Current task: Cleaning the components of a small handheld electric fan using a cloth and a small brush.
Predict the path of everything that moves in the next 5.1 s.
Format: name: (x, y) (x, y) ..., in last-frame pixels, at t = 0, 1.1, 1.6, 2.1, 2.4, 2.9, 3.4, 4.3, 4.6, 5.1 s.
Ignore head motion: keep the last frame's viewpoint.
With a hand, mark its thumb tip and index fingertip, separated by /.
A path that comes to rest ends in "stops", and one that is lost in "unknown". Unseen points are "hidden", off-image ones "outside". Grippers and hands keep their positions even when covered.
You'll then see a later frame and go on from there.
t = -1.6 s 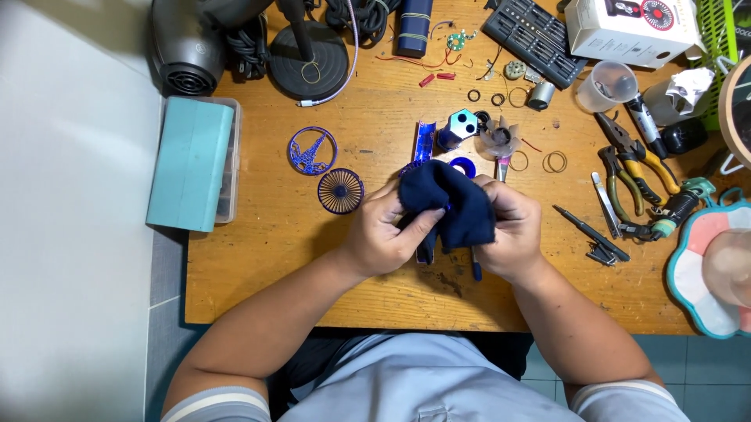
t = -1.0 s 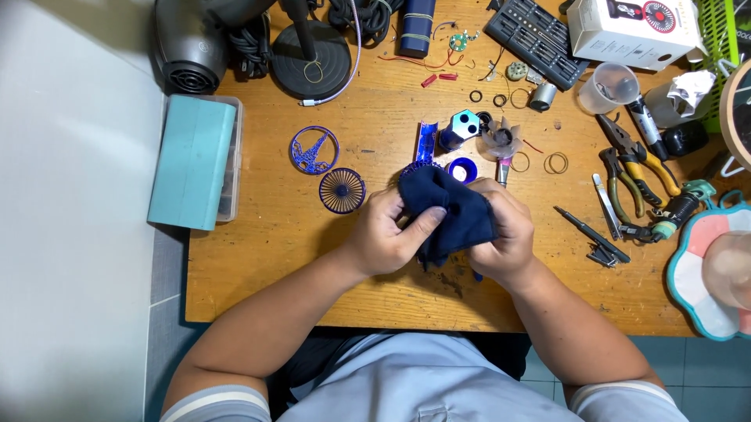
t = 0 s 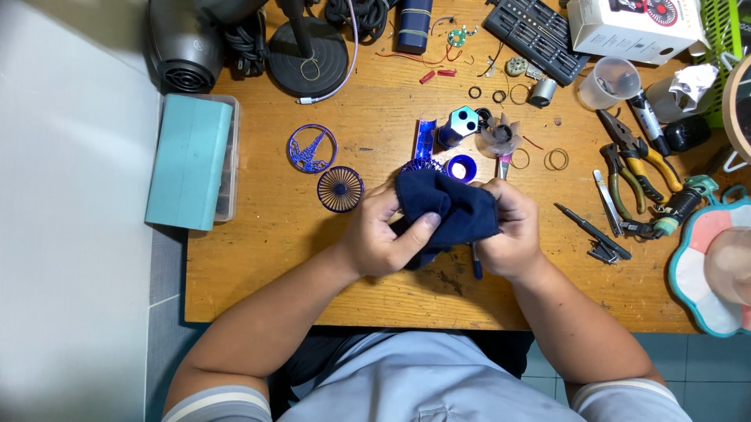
dark navy cloth: (448, 209) (444, 199) (446, 201) (446, 206) (445, 208) (446, 191) (450, 197) (460, 227) (472, 226) (458, 216)
left hand: (434, 213)/(439, 204) (445, 207)/(445, 187) (456, 209)/(453, 193) (449, 214)/(443, 200) (449, 219)/(443, 200) (443, 203)/(428, 214) (437, 194)/(437, 200) (452, 239)/(434, 218) (457, 243)/(455, 235) (446, 219)/(448, 214)

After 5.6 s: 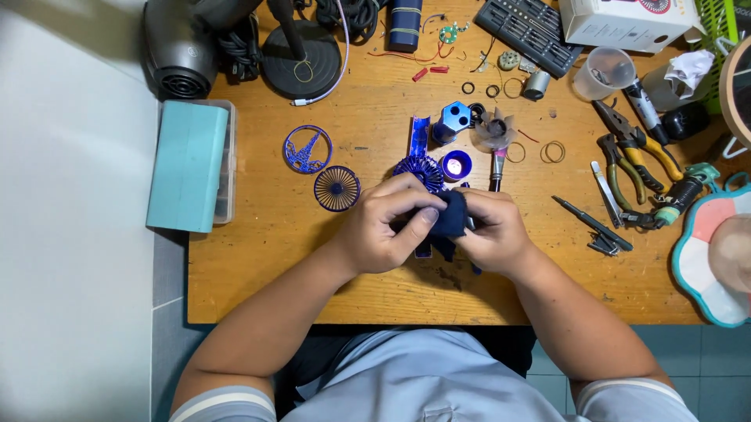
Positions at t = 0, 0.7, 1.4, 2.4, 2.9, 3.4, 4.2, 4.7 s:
dark navy cloth: (447, 216) (444, 197) (438, 200) (448, 204) (457, 207) (459, 203) (450, 214) (450, 214)
left hand: (432, 208)/(444, 207) (440, 214)/(436, 202) (435, 209)/(428, 205) (435, 209)/(441, 193) stops
right hand: (439, 209)/(454, 231) (450, 204)/(456, 216) (440, 204)/(442, 212) (447, 203)/(444, 207) (454, 202)/(453, 210) (454, 198)/(457, 207) (446, 216)/(446, 211) (449, 211)/(454, 213)

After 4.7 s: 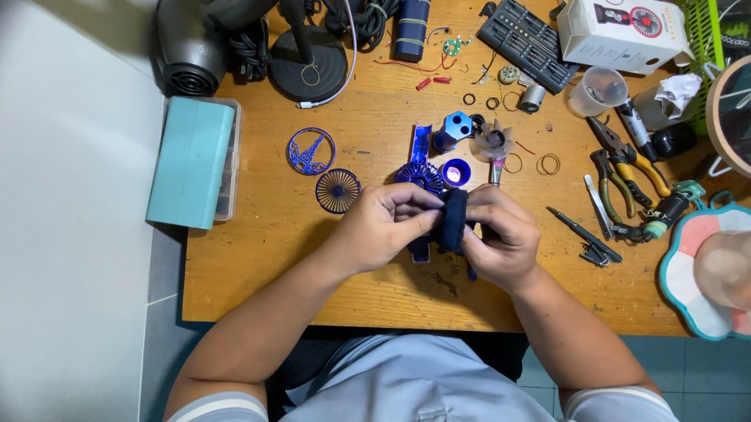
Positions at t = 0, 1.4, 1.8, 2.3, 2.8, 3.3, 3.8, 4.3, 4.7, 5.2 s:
dark navy cloth: (452, 219) (445, 211) (449, 210) (445, 214) (439, 213) (442, 222) (540, 200) stops
left hand: (438, 214)/(445, 203) (433, 222)/(435, 209) (436, 219)/(445, 215) (433, 212)/(435, 208) (431, 219)/(432, 215) (429, 225)/(429, 218) (415, 203)/(421, 194) (428, 217)/(438, 197) (435, 251)/(388, 242) (428, 233)/(401, 225)
right hand: (451, 216)/(456, 218) (446, 214)/(449, 216) (446, 211)/(451, 212) (448, 207)/(443, 210) (445, 215)/(443, 218) (437, 217)/(443, 220) (583, 191)/(570, 166) (431, 215)/(431, 200) (449, 208)/(445, 201) (435, 224)/(431, 217)

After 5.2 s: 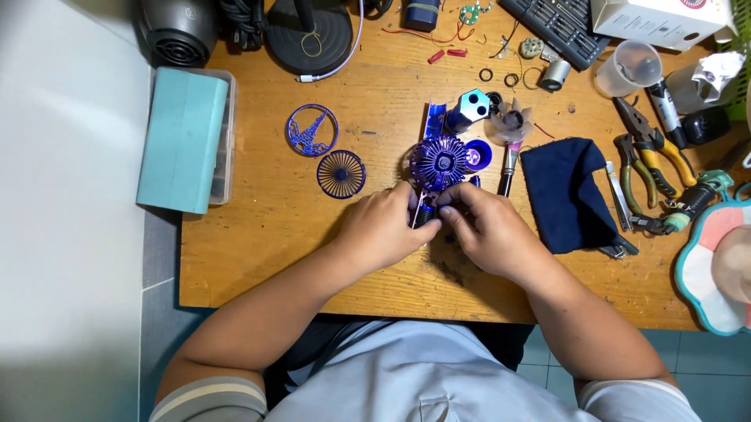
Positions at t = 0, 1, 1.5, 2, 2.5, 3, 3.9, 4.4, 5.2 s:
blue handheld fan body: (435, 173) (451, 146) (441, 142) (457, 153) (462, 157) (460, 158) (486, 148) stops
left hand: (438, 220)/(409, 209) (442, 203)/(444, 175) (437, 192)/(437, 183) (439, 215)/(447, 197) (441, 220)/(454, 194) (446, 216)/(453, 178) (448, 211)/(445, 184) stops
right hand: (445, 210)/(441, 202) (452, 211)/(447, 207) (447, 223)/(442, 220) (457, 196)/(455, 188) (454, 194)/(453, 195) (453, 195)/(454, 195) (466, 187)/(471, 185) (465, 184)/(467, 188) (465, 180)/(471, 188)

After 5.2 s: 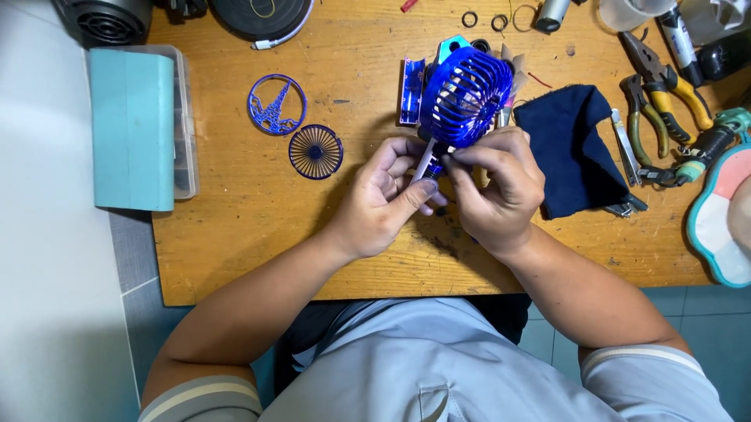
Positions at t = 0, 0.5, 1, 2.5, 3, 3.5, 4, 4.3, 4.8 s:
blue handheld fan body: (460, 110) (457, 110) (459, 123) (461, 126) (464, 127) (467, 122) (465, 120) (460, 114) (456, 112)
left hand: (433, 184)/(430, 152) (429, 176)/(427, 148) (427, 178)/(426, 151) (425, 188)/(425, 162) (420, 182)/(423, 166) (423, 186)/(427, 162) (423, 186)/(428, 162) (422, 186)/(424, 152) (423, 190)/(420, 160)
right hand: (447, 149)/(454, 157) (450, 143)/(485, 155) (439, 147)/(443, 148) (437, 156)/(477, 138) (435, 164)/(440, 152) (433, 154)/(462, 151) (448, 158)/(451, 160) (447, 176)/(441, 157) (446, 177)/(438, 155)

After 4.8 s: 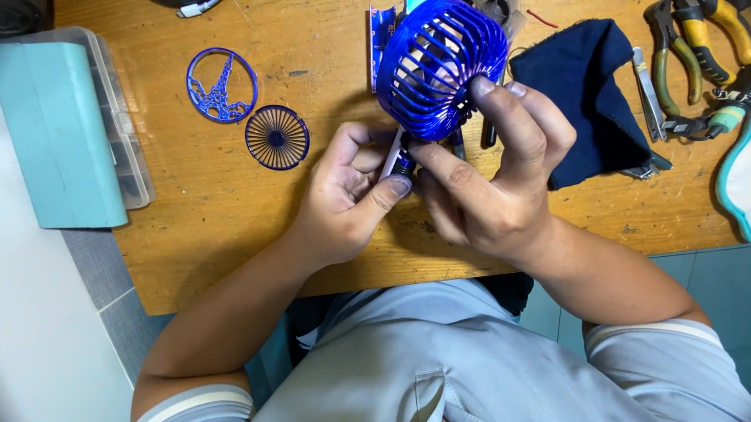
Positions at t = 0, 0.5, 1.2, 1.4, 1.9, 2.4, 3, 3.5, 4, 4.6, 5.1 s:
blue handheld fan body: (435, 82) (427, 81) (408, 77) (406, 77) (399, 72) (387, 68) (370, 68) (372, 69) (382, 76) (385, 82) (388, 88)
left hand: (404, 181)/(397, 143) (402, 176)/(393, 125) (400, 170)/(397, 109) (397, 167)/(396, 110) (394, 161)/(391, 111) (395, 157)/(382, 102) (391, 150)/(376, 98) (396, 152)/(378, 106) (403, 161)/(388, 119) (401, 164)/(386, 112) (392, 154)/(394, 122)
right hand: (426, 168)/(416, 140) (422, 165)/(409, 133) (419, 153)/(404, 125) (419, 158)/(425, 119) (443, 124)/(447, 98) (444, 128)/(443, 105) (426, 148)/(434, 124) (432, 130)/(441, 99) (436, 133)/(442, 129) (428, 141)/(443, 131) (425, 160)/(439, 147)

